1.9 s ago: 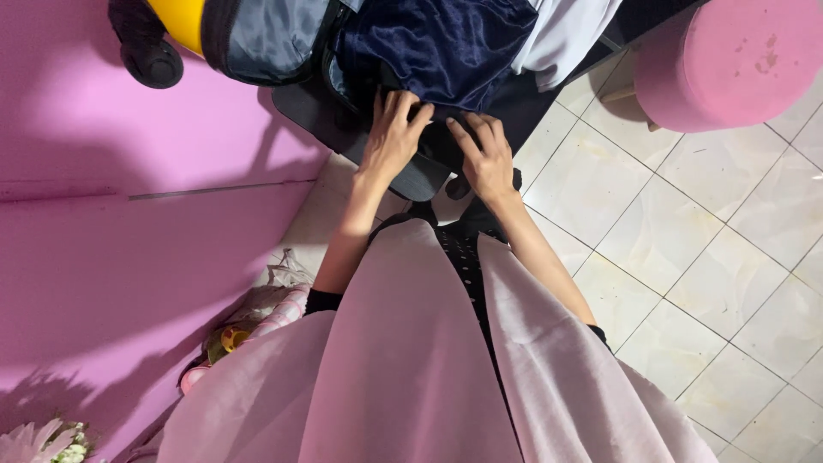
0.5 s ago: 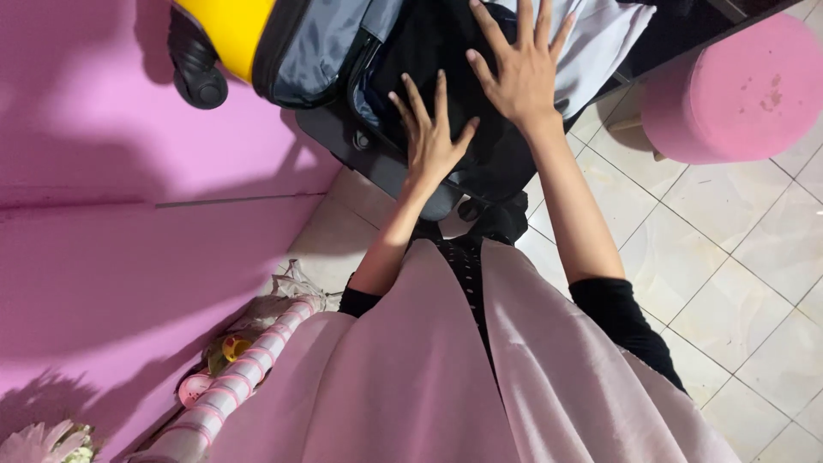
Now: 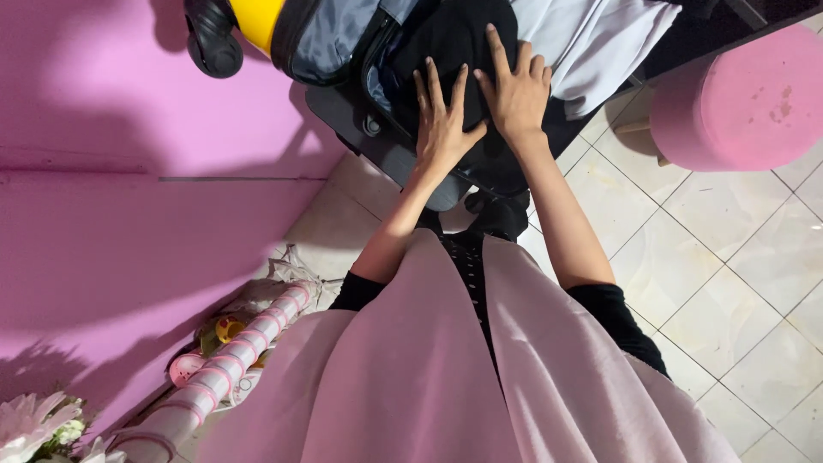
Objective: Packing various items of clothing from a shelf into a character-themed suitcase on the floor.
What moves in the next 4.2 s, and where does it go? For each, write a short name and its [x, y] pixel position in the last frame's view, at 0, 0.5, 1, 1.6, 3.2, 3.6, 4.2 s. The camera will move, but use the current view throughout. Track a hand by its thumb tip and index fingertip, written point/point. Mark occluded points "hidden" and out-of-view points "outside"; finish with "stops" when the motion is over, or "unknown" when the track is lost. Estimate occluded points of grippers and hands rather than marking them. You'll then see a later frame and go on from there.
black and navy satin clothing bundle: [460, 67] [467, 74] [501, 57] [693, 95] outside outside hidden
left hand: [485, 125]/[463, 64] [482, 132]/[451, 63] [501, 138]/[514, 79] [646, 177]/[710, 133] unknown
right hand: [478, 74]/[491, 27] [484, 99]/[516, 57] [510, 106]/[533, 69] [678, 150]/[750, 121] outside outside [663, 90]/[762, 11]

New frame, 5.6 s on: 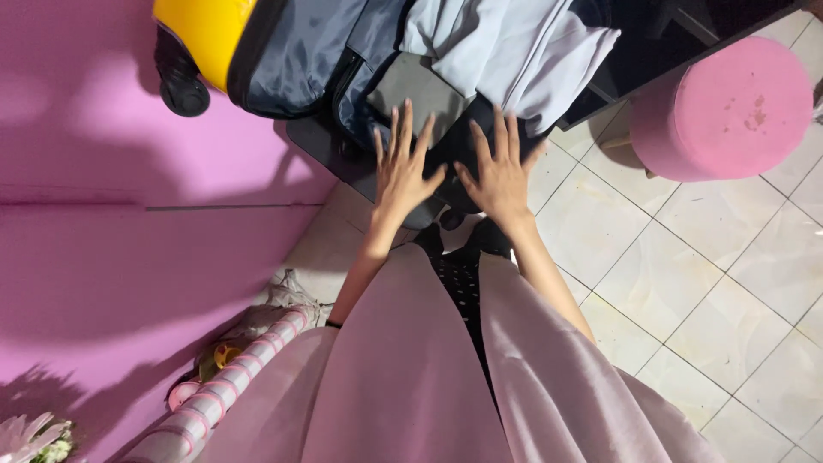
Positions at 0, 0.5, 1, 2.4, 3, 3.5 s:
folded gray garment: [418, 96] [429, 81] [439, 93] [471, 65] [489, 49] [552, 75]
left hand: [446, 166]/[429, 110] [431, 130]/[435, 82] [452, 156]/[448, 131] [474, 135]/[463, 108] [460, 107]/[473, 77] [507, 134]/[520, 115]
right hand: [456, 164]/[476, 121] [440, 137]/[442, 99] [442, 171]/[454, 109] [511, 119]/[492, 108] [473, 118]/[473, 83] [536, 147]/[529, 120]

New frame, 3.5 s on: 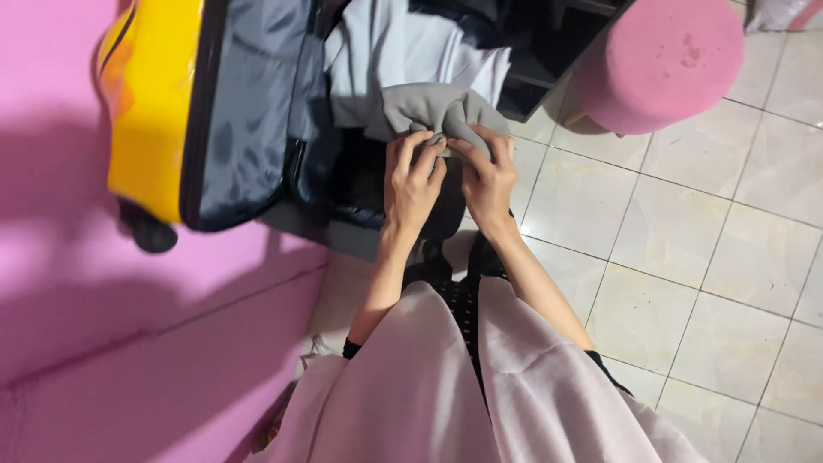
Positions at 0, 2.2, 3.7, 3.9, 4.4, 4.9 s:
folded black garment: [363, 167] [363, 167] [363, 167] [363, 167] [363, 167] [380, 176]
right hand: [469, 160]/[452, 141] outside [421, 223]/[408, 187] [418, 224]/[402, 188] [406, 210]/[389, 174] [395, 234]/[373, 202]

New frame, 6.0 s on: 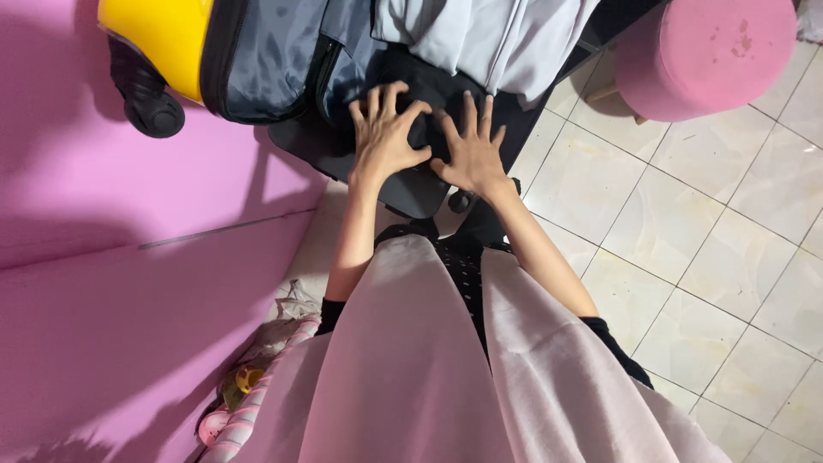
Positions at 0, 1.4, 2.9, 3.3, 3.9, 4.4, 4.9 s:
folded black garment: [431, 103] [449, 95] outside outside outside outside outside
left hand: [424, 152]/[424, 106] [442, 167]/[445, 112] [639, 23]/outside outside outside outside outside
right hand: [438, 166]/[437, 116] [457, 165]/[456, 118] [650, 18]/outside outside outside outside outside

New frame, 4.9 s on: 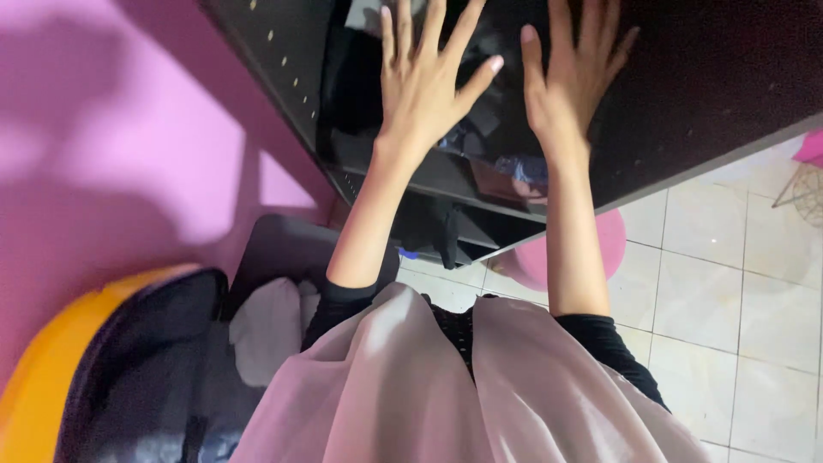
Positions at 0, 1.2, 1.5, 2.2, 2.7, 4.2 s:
white garment: [273, 328] [273, 328] [273, 328] [295, 357] [301, 356] [333, 348]
left hand: [494, 61]/outside [353, 400]/[298, 389] [346, 402]/[298, 379] [332, 355]/[303, 326] [314, 346]/[305, 330] [339, 366]/[343, 320]
right hand: [526, 41]/outside [384, 378]/[370, 346] [365, 389]/[348, 359] [353, 367]/[338, 337] [373, 349]/[347, 337] [383, 371]/[359, 332]

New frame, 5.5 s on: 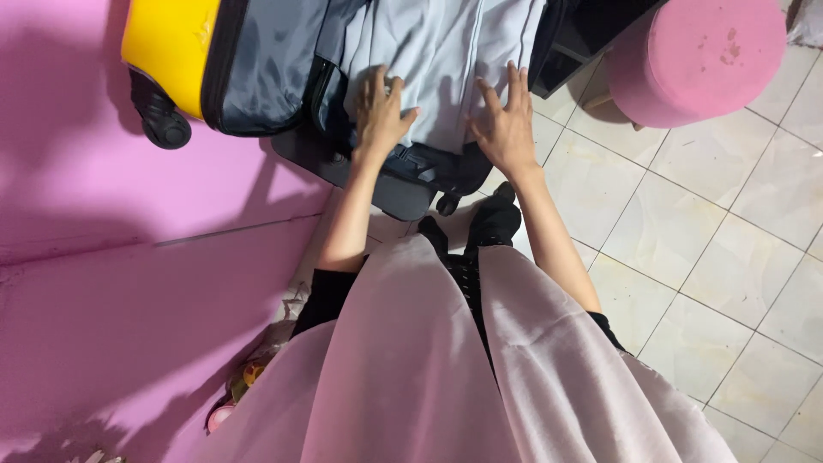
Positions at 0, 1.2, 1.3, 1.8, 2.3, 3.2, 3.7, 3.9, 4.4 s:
white garment: [440, 64] [439, 53] [440, 47] [435, 64] [439, 76] [424, 73] [441, 48] [436, 45] [435, 59]
left hand: [420, 111]/[402, 78] [424, 99]/[414, 56] [419, 100]/[417, 48] [403, 122]/[438, 37] [407, 127]/[442, 42] [414, 88]/[432, 25] [420, 76]/[437, 19] [400, 119]/[437, 38] [408, 125]/[443, 40]
right hand: [468, 124]/[479, 82] [438, 110]/[453, 67] [436, 115]/[455, 54] [438, 128]/[454, 46] [433, 136]/[453, 56] [445, 93]/[473, 41] [473, 78]/[480, 23] [441, 133]/[458, 44] [441, 149]/[451, 55]

